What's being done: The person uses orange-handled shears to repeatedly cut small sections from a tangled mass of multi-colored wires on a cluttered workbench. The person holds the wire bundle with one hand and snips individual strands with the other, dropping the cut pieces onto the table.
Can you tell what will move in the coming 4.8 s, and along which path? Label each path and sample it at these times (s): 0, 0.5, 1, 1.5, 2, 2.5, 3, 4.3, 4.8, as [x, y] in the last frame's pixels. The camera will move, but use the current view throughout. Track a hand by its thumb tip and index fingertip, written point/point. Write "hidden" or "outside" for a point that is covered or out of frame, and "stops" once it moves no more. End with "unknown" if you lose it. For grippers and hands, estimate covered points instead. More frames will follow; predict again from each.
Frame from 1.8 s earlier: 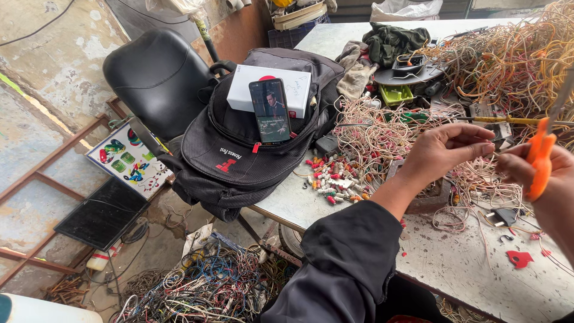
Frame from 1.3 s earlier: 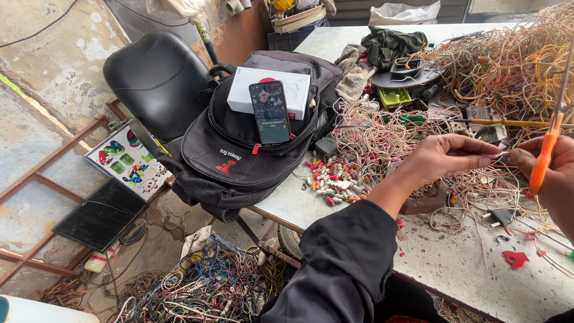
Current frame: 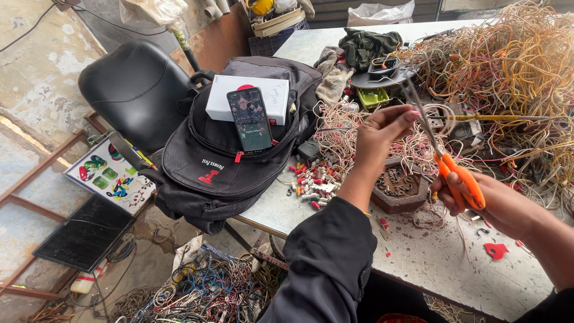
orange-handled scissors: [439, 154] [446, 148] [443, 151] [524, 111] [480, 128] [486, 128] [523, 116] [444, 138] [448, 134]
thin white wire with pink connector: [429, 110] [436, 112] [429, 116] [372, 106] hidden hidden hidden hidden hidden
thin white wire with red connector: hidden hidden hidden hidden [432, 147] [452, 158] [462, 149] [394, 105] [394, 99]
left hand: [409, 117]/[411, 110] [421, 121]/[423, 114] [420, 120]/[421, 114] [378, 110]/[370, 97] [425, 140]/[432, 138] [453, 165]/[444, 150] [462, 157]/[442, 154] [386, 110]/[386, 97] [386, 108]/[388, 98]
right hand: [449, 171]/[433, 189] [455, 167]/[440, 182] [441, 173]/[446, 184] [511, 129]/[490, 140] [464, 151]/[455, 155] [460, 164]/[457, 151] [486, 152]/[494, 144] [462, 180]/[474, 168] [466, 179]/[477, 167]

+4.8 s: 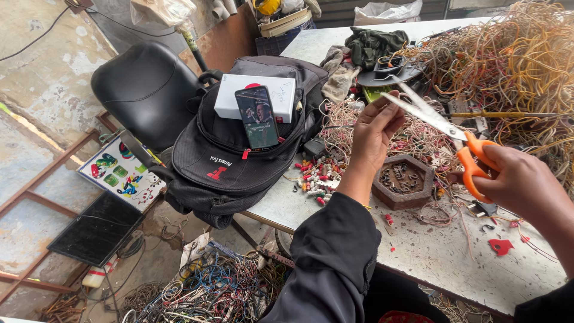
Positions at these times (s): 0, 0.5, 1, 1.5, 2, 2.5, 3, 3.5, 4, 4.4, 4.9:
orange-handled scissors: [454, 132] [455, 133] [457, 132] [459, 130] [457, 131] [457, 146] [481, 132] [492, 127] [450, 148] [466, 136] [450, 141]
thin white wire with red connector: [400, 97] [391, 100] [401, 98] [428, 112] [431, 112] [424, 112] [412, 114] [404, 109] [402, 108] [400, 106] [411, 114]
left hand: [391, 106]/[394, 96] [386, 103]/[386, 99] [393, 106]/[395, 95] [415, 117]/[421, 110] [419, 117]/[422, 112] [417, 117]/[421, 107] [412, 115]/[408, 112] [401, 111]/[398, 111] [400, 110]/[397, 109] [396, 108]/[393, 108] [415, 114]/[412, 112]
right hand: [472, 176]/[484, 165] [471, 178]/[490, 172] [473, 175]/[488, 169] [465, 176]/[493, 160] [468, 179]/[485, 163] [446, 179]/[464, 181] [456, 166]/[473, 164] [478, 149]/[466, 153] [468, 164]/[444, 181] [465, 169]/[447, 168] [463, 183]/[482, 164]

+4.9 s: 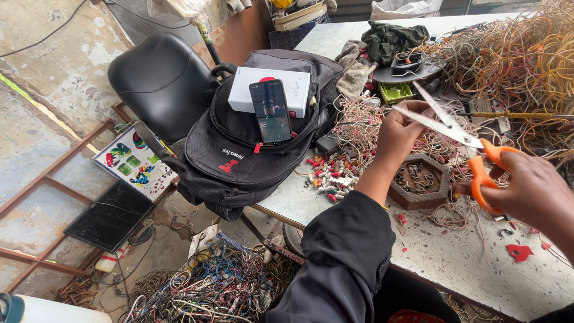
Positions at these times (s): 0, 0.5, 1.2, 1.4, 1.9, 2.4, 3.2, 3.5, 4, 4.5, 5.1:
orange-handled scissors: [468, 140] [470, 136] [473, 140] [477, 138] [489, 133] [485, 136] [453, 164] [454, 164] [458, 161] [456, 160] [470, 153]
thin white wire with red connector: [430, 110] [433, 110] [437, 112] [446, 114] [438, 118] [403, 107] [406, 103] [402, 102] [418, 105] [419, 103] [457, 117]
left hand: [433, 111]/[430, 109] [433, 110]/[431, 108] [431, 112]/[433, 108] [439, 119]/[445, 113] [430, 115]/[436, 115] [401, 111]/[405, 110] [404, 106]/[403, 102] [396, 103]/[396, 99] [417, 109]/[414, 105] [415, 107]/[414, 100] [449, 121]/[448, 119]
right hand: [481, 184]/[501, 165] [481, 185]/[509, 154] [479, 194]/[508, 167] [481, 192]/[507, 171] [489, 185]/[510, 158] [490, 186]/[512, 158] [478, 176]/[462, 198] [477, 177]/[462, 200] [474, 172]/[461, 194] [467, 174]/[454, 192] [477, 165]/[458, 187]

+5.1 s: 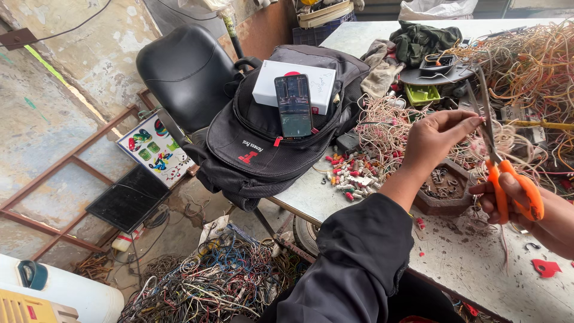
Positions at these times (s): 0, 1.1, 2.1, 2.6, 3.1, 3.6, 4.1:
orange-handled scissors: [494, 157] [492, 156] [522, 143] [524, 141] [536, 135] [527, 139] [559, 127]
thin white wire with red connector: [483, 119] [482, 122] [409, 106] hidden hidden hidden hidden
left hand: [475, 123]/[473, 121] [477, 129]/[477, 122] [415, 109]/[413, 99] [483, 154]/[473, 125] [483, 139]/[484, 132] [422, 101]/[418, 91] [439, 114]/[442, 102]
right hand: [501, 170]/[478, 192] [499, 173]/[477, 192] [505, 167]/[494, 175] [506, 169]/[494, 172] [513, 163]/[502, 164] [503, 167]/[494, 166] [524, 166]/[521, 154]

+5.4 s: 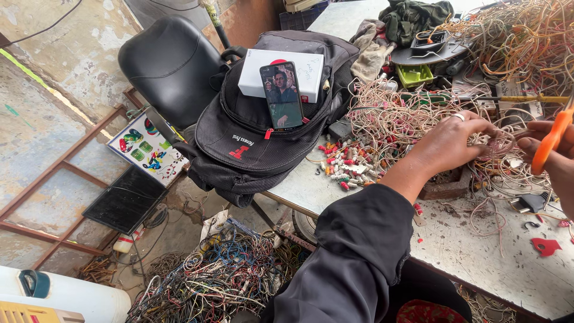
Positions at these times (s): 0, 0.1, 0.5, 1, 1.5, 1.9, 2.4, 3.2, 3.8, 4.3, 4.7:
orange-handled scissors: [565, 115] [567, 115] [570, 116] [534, 105] [562, 99] [573, 110] [524, 102] [514, 108] [489, 118] [494, 113] [500, 117]
thin white wire with pink connector: [496, 137] [493, 140] [482, 114] [498, 122] [469, 91] [468, 93] [470, 93] [467, 89] [449, 82] [463, 87] [480, 96]
left hand: [490, 149]/[495, 131] [491, 146]/[490, 128] [478, 116]/[489, 104] [497, 128]/[504, 108] [464, 96]/[466, 91] [460, 95]/[459, 96] [459, 94]/[463, 93] [458, 97]/[462, 91] [439, 92]/[444, 78] [448, 98]/[457, 86] [464, 107]/[471, 101]
right hand: [524, 144]/[535, 132] [528, 143]/[539, 130] [526, 141]/[542, 126] [505, 154]/[505, 134] [539, 143]/[537, 130] [542, 142]/[547, 119] [515, 152]/[518, 145] [505, 156]/[520, 158] [497, 170]/[520, 151] [501, 169]/[527, 153] [499, 174]/[528, 155]

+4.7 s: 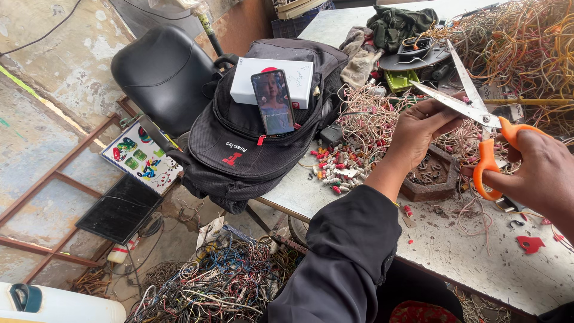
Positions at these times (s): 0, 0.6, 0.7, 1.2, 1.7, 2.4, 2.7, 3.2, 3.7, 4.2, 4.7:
orange-handled scissors: [486, 119] [481, 120] [487, 124] [499, 120] [540, 114] [559, 154] [551, 134] [550, 126] [542, 119] [545, 144] [533, 117]
thin white wire with pink connector: [465, 100] [456, 102] [461, 102] [458, 97] [438, 96] hidden hidden hidden hidden hidden hidden
thin white wire strand: hidden hidden hidden hidden hidden [508, 131] [511, 133] [508, 130] [499, 126] [485, 116] [453, 105]
left hand: [450, 110]/[457, 104] [446, 104]/[449, 97] [448, 105]/[451, 96] [449, 101]/[451, 98] [431, 99]/[437, 90] [491, 136]/[498, 130] [494, 142]/[500, 135] [490, 134]/[493, 128] [478, 119]/[485, 118] [471, 121]/[470, 117] [445, 107]/[445, 99]
right hand: [487, 174]/[514, 155] [483, 173]/[505, 163] [487, 168]/[507, 167] [490, 158]/[503, 163] [517, 133]/[508, 137] [525, 134]/[545, 121] [519, 137]/[533, 126] [517, 142]/[522, 146] [504, 143]/[507, 147] [543, 139]/[533, 123] [534, 133]/[504, 144]

